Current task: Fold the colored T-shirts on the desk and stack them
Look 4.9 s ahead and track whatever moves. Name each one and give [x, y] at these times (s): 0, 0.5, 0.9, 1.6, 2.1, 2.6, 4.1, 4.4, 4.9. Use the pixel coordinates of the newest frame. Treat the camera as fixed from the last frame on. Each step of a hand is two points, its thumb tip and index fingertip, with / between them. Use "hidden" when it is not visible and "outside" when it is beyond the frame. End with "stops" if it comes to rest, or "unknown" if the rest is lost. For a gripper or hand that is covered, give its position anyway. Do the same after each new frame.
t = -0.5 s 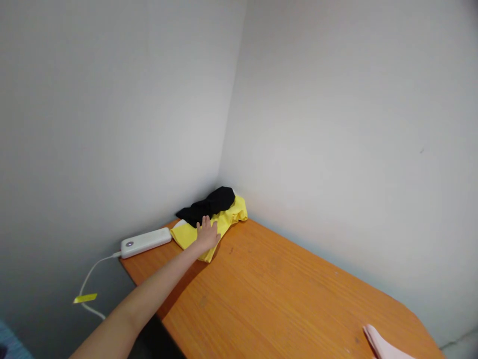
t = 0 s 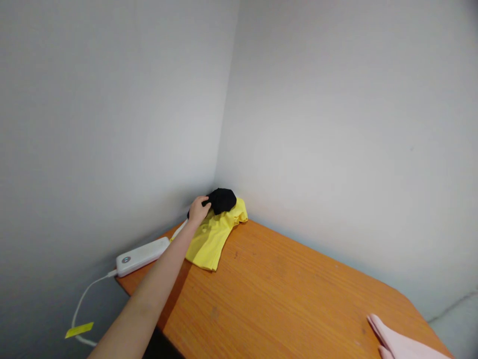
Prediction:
black printed T-shirt: [219, 201] [269, 344] outside outside outside outside outside [298, 344] [290, 341]
left hand: [212, 202]/[211, 199] outside outside [257, 337]/[266, 341] outside outside [248, 247]/[250, 230] [265, 277]/[266, 263] [241, 285]/[241, 267]

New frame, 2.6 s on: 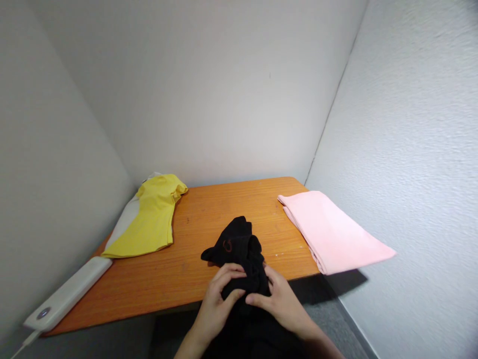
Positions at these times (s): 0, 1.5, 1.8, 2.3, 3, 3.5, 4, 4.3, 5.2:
black printed T-shirt: [242, 259] [243, 269] [237, 238] [235, 240] [235, 240] [235, 240] [234, 247] [237, 245] [220, 262]
left hand: [243, 289]/[246, 281] [163, 205]/[161, 192] [210, 219]/[208, 210] [196, 237]/[192, 227] [244, 258]/[239, 238] [287, 285]/[281, 260] [288, 289]/[284, 259] [289, 272]/[287, 253] [199, 285]/[202, 300]
right hand: [248, 296]/[247, 270] [296, 215]/[304, 194] [258, 226]/[266, 210] [259, 255]/[265, 235] [283, 234]/[289, 227] [292, 224]/[288, 219] [288, 201]/[294, 203] [291, 192]/[295, 196] [186, 205]/[188, 204]

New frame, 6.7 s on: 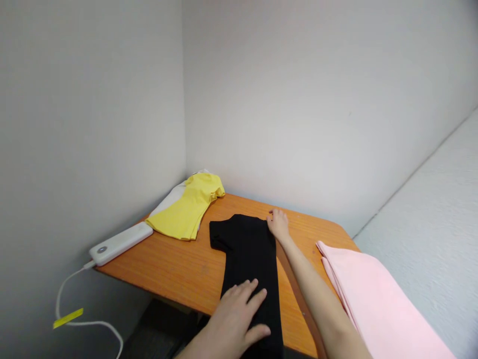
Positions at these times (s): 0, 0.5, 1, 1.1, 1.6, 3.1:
black printed T-shirt: [250, 267] [248, 274] [248, 274] [249, 272] [260, 271] [276, 294]
left hand: [263, 327]/[264, 290] [222, 225]/[216, 221] [223, 217]/[217, 220] [225, 215]/[220, 218] [258, 254]/[261, 246] [239, 288]/[239, 292]
right hand: [268, 219]/[267, 216] [226, 252]/[236, 231] [228, 252]/[235, 235] [223, 261]/[231, 242] [216, 330]/[214, 300] [294, 300]/[290, 312]

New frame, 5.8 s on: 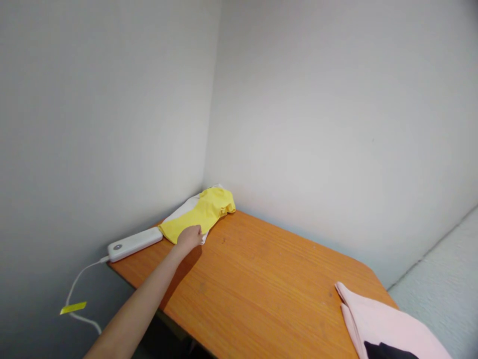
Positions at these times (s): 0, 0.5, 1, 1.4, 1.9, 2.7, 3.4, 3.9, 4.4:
yellow T-shirt: [200, 214] [233, 250] [240, 312] [218, 300] [216, 299] [188, 325] outside hidden hidden
left hand: [222, 219]/[218, 212] [252, 275]/[250, 284] outside [201, 280]/[204, 281] [204, 292]/[205, 281] [149, 311]/[158, 285] [122, 295]/[136, 272] unknown

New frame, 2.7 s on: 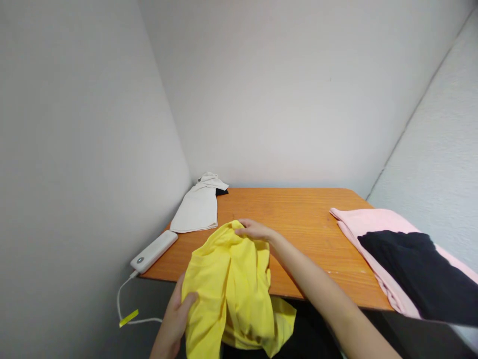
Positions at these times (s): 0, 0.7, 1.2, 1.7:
yellow T-shirt: [232, 284] [282, 305] hidden hidden
left hand: [197, 289]/[193, 270] [172, 280]/[174, 260] unknown
right hand: [235, 233]/[231, 230] [405, 294]/[377, 271] unknown

